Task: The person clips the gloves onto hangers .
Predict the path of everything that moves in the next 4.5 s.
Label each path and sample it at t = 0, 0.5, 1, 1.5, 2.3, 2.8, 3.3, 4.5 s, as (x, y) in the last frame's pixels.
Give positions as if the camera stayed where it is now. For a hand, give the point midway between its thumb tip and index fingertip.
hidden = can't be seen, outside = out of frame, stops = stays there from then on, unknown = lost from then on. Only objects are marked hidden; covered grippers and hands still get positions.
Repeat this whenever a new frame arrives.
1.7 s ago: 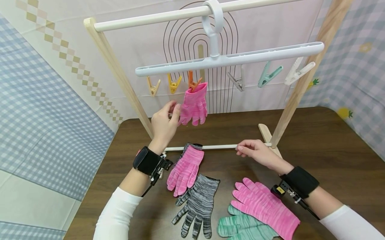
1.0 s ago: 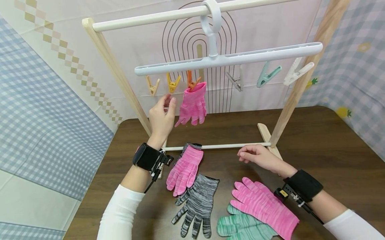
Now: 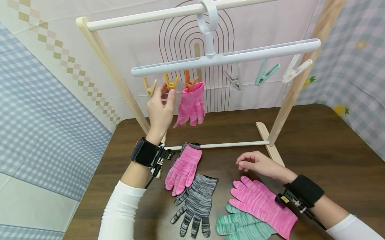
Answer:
right hand: (240, 164) (239, 169) (238, 176) (234, 187) (232, 199) (232, 203) (231, 200) (237, 196)

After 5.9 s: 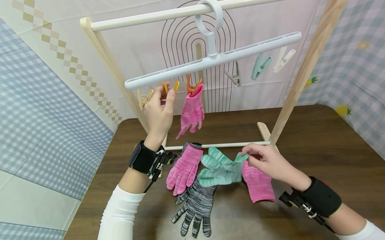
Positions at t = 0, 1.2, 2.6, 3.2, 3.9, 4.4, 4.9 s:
green knit glove: (223, 168) (243, 200) stops
right hand: (247, 157) (239, 176) (233, 170) (230, 169) (230, 172) (233, 174) (234, 173)

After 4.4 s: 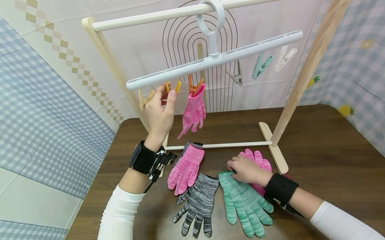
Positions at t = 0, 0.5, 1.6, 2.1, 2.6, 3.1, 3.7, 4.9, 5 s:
green knit glove: (244, 201) (243, 201) (232, 193) (221, 173) (212, 164) (208, 161) (203, 157) (196, 150) (196, 148)
right hand: (234, 174) (235, 173) (229, 164) (225, 153) (219, 146) (216, 143) (211, 140) (206, 132) (206, 131)

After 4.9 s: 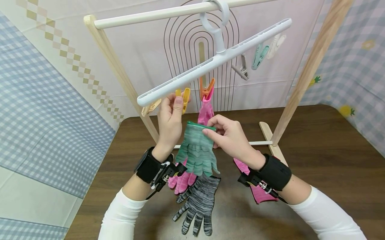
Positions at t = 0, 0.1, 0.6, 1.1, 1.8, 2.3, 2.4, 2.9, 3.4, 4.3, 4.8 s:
green knit glove: (198, 149) (198, 148) (196, 147) (196, 144) (194, 142) (194, 142) (195, 141) (195, 139) (196, 137) (194, 137) (193, 136)
left hand: (182, 97) (181, 95) (184, 94) (186, 93) (187, 91) (187, 91) (187, 90) (188, 91) (189, 91) (184, 102) (181, 111)
right hand: (207, 131) (207, 130) (206, 129) (206, 127) (205, 124) (203, 123) (202, 123) (202, 118) (203, 115) (203, 118) (204, 120)

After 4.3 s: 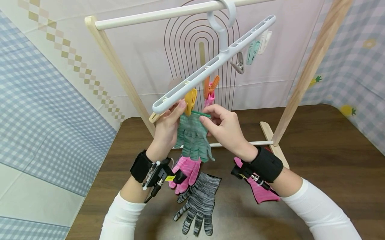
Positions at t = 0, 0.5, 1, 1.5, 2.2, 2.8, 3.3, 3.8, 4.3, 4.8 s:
left hand: (184, 100) (181, 110) (178, 114) (176, 112) (172, 111) (172, 111) (168, 110) stops
right hand: (203, 117) (203, 118) (204, 119) (204, 120) (205, 120) (206, 121) (208, 128) (210, 134) (215, 136) (220, 142)

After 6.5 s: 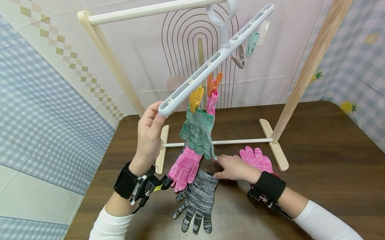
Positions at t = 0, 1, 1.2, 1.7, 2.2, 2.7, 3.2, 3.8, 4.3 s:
right hand: (215, 168) (213, 173) (213, 173) (213, 175) (213, 176) (214, 177) stops

